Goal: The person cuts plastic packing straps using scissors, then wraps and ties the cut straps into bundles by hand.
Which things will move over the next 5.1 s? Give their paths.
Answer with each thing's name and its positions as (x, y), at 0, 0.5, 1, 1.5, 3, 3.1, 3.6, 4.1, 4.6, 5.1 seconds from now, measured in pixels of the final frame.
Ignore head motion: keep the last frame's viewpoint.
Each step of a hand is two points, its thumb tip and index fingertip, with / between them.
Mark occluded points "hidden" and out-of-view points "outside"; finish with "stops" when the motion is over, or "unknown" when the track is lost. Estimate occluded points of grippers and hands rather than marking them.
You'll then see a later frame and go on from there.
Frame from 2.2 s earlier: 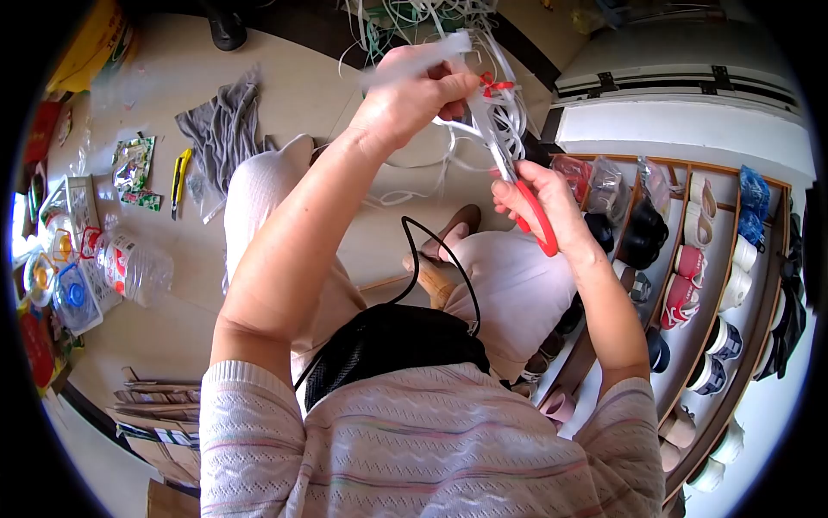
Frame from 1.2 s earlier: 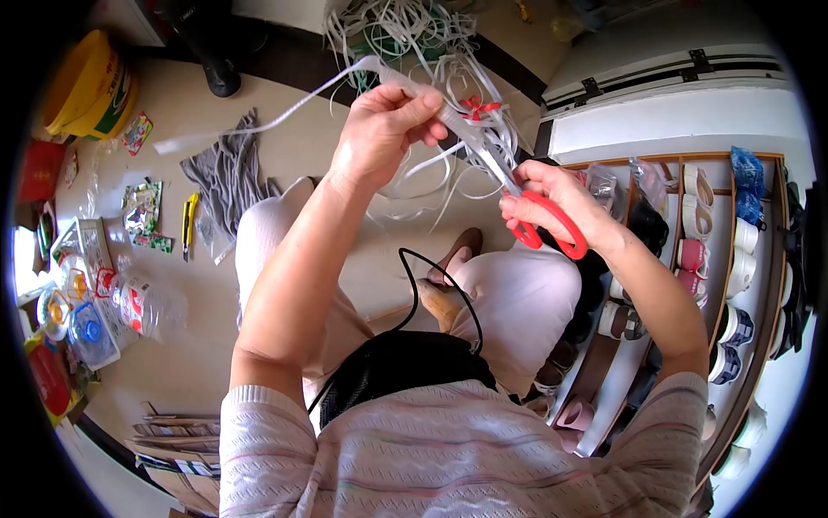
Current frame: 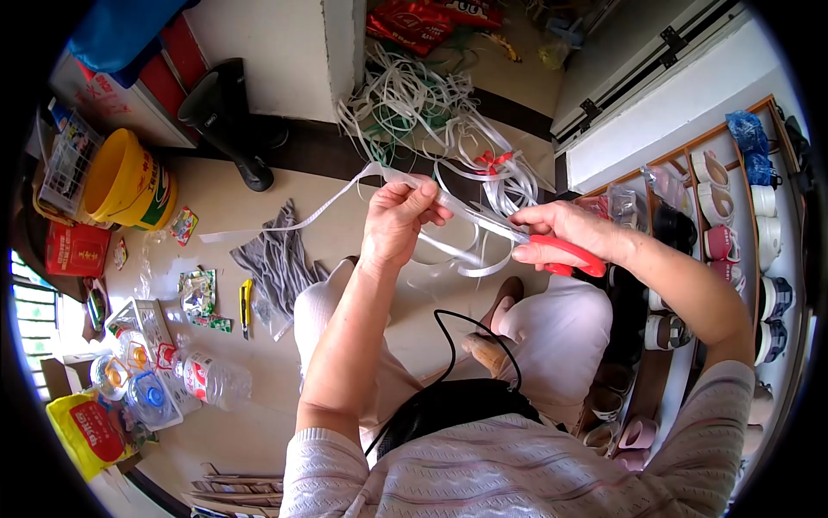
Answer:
red-handled scissors: (533, 240) (530, 243) (523, 237) (524, 232) (509, 238) (508, 241) (501, 259) (502, 266) (505, 272) (517, 279)
long white plastic packing strap: (440, 194) (447, 200) (436, 190) (431, 187) (423, 186) (418, 181) (414, 188) stops
left hand: (428, 185)/(435, 188) (437, 189)/(441, 190) (420, 179)/(426, 178) (414, 175)/(421, 175) (402, 172)/(414, 175) (393, 169)/(407, 171) stops
right hand: (516, 255)/(506, 240) (515, 265)/(515, 248) (515, 268)/(509, 240) (516, 266)/(499, 237) (494, 258)/(481, 228) (501, 263)/(481, 213) (482, 277)/(469, 245) (490, 285)/(475, 236) (489, 288)/(486, 222) (500, 298)/(497, 239)

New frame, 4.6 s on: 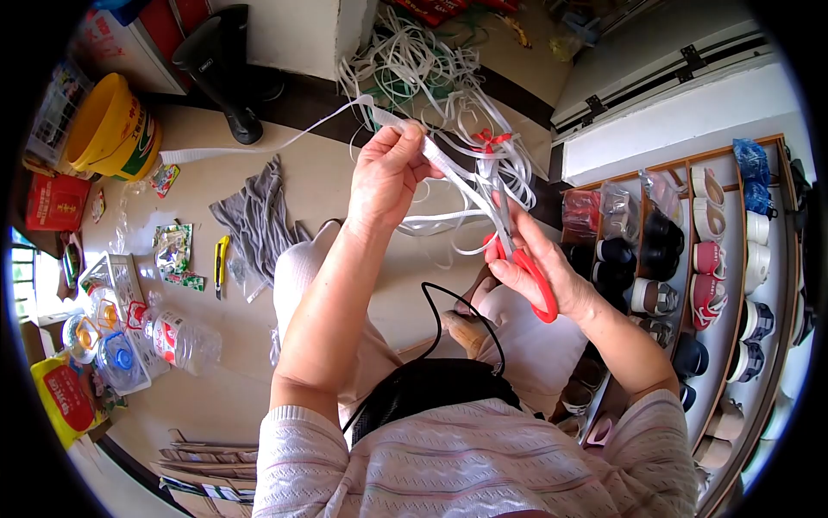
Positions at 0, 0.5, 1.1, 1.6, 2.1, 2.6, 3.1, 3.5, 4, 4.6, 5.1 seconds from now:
red-handled scissors: (512, 250) (524, 259) (610, 257) (659, 254) (638, 212) (511, 204) (511, 204) (492, 203) (487, 200) (489, 209) (486, 215)
long white plastic packing strap: (432, 152) (430, 152) (412, 138) (392, 128) (425, 140) (424, 144) (435, 150) (431, 152) (436, 152) (429, 154) (426, 154)
left hand: (412, 128)/(423, 130) (406, 125)/(419, 127) (387, 114)/(396, 114) (360, 108)/(369, 106) (403, 117)/(411, 119) (408, 126)/(415, 124) (423, 130)/(428, 132) (414, 132)/(420, 138) (417, 136)/(423, 141) (413, 133)/(414, 139) (411, 131)/(409, 143)
right hand: (494, 265)/(498, 196) (504, 277)/(507, 215) (611, 259)/(593, 229) (672, 249)/(651, 234) (632, 220)/(618, 189) (500, 222)/(497, 221) (499, 221)/(493, 219) (475, 215)/(475, 217) (470, 208)/(465, 209) (473, 222)/(469, 211) (469, 228)/(470, 222)

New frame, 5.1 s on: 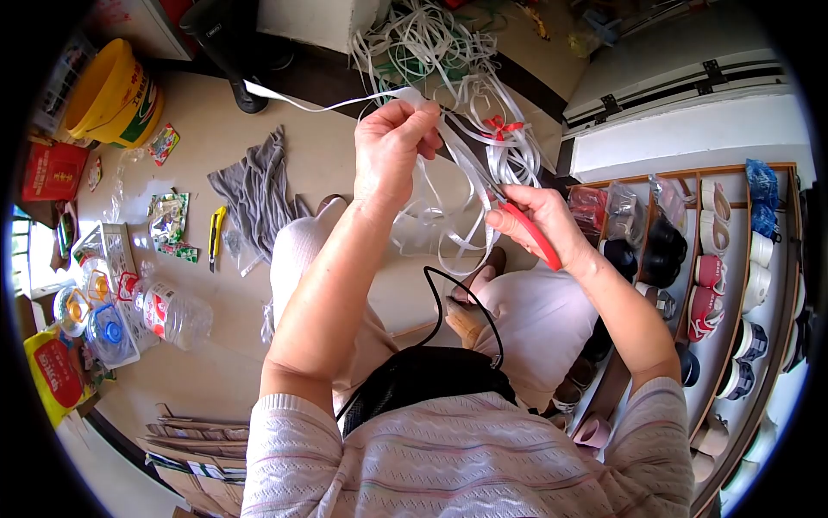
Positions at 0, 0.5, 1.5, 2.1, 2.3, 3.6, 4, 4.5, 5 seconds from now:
long white plastic packing strap: (448, 133) (452, 141) (445, 132) (457, 143) (458, 142) (457, 145) (454, 138) (461, 144) (447, 131)
left hand: (434, 108)/(430, 120) (441, 115)/(439, 123) (434, 109)/(437, 118) (446, 119)/(450, 128) (443, 117)/(449, 126) (446, 122)/(442, 133) (441, 116)/(438, 124) (452, 122)/(445, 131) (435, 108)/(433, 118)
right hand: (487, 217)/(486, 211) (483, 221)/(483, 209) (476, 218)/(475, 203) (481, 216)/(482, 206) (483, 217)/(484, 206) (480, 212)/(482, 197) (486, 220)/(487, 202) (485, 212)/(490, 192) (482, 218)/(485, 196)

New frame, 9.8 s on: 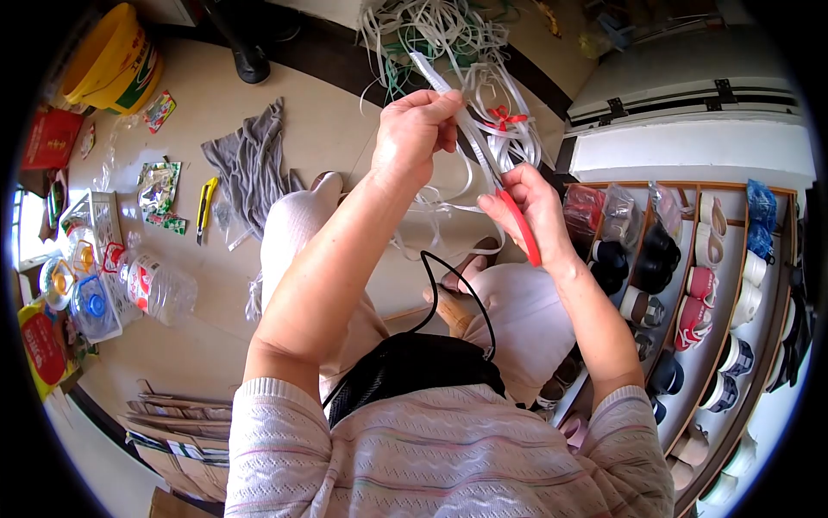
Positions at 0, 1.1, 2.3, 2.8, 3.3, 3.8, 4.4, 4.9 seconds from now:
red-handled scissors: (502, 193) (501, 186) (500, 185) (499, 182) (501, 177) (501, 175) (500, 169) (502, 168)
long white plastic packing strap: (466, 122) (469, 127) (465, 117) (467, 119) (470, 114) (472, 115) (475, 108) (483, 108)
left hand: (456, 94)/(459, 107) (462, 101)/(465, 109) (455, 92)/(452, 99) (455, 94)/(456, 100) (457, 90)/(467, 94) (463, 96)/(462, 96) (471, 94)/(481, 88) (473, 95)/(479, 87)
right hand: (482, 199)/(499, 189) (479, 192)/(498, 181) (479, 191)/(497, 181) (476, 190)/(496, 181) (479, 182)/(494, 173) (479, 176)/(493, 171) (481, 171)/(492, 167) (485, 168)/(492, 166)

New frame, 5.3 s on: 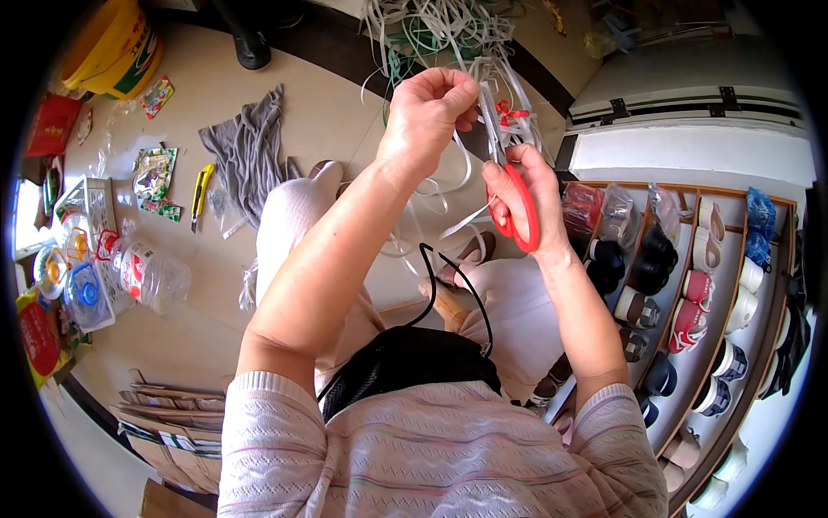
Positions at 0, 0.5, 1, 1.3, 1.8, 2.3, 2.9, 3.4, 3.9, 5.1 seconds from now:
red-handled scissors: (505, 166) (506, 164) (491, 164) (484, 165) (482, 164) (483, 167) (487, 165) (636, 288) (664, 390) (665, 430)
long white plastic packing strap: (484, 104) (483, 105) (474, 104) (469, 101) (470, 102) (474, 106) (476, 127) (480, 128) (463, 159) (498, 177)
left hand: (477, 83)/(476, 90) (478, 82)/(480, 93) (469, 87)/(469, 93) (464, 84)/(466, 92) (467, 94)/(467, 98) (474, 95)/(470, 98) (480, 98)/(479, 102) (477, 107)/(478, 107) (464, 135)/(465, 140) (506, 152)/(507, 151)
right hand: (486, 166)/(498, 165) (485, 165)/(497, 163) (475, 163)/(486, 166) (468, 160)/(479, 166) (474, 152)/(479, 163) (475, 154)/(482, 164) (486, 149)/(492, 163) (597, 272)/(614, 260) (665, 372)/(672, 376) (595, 424)/(603, 417)

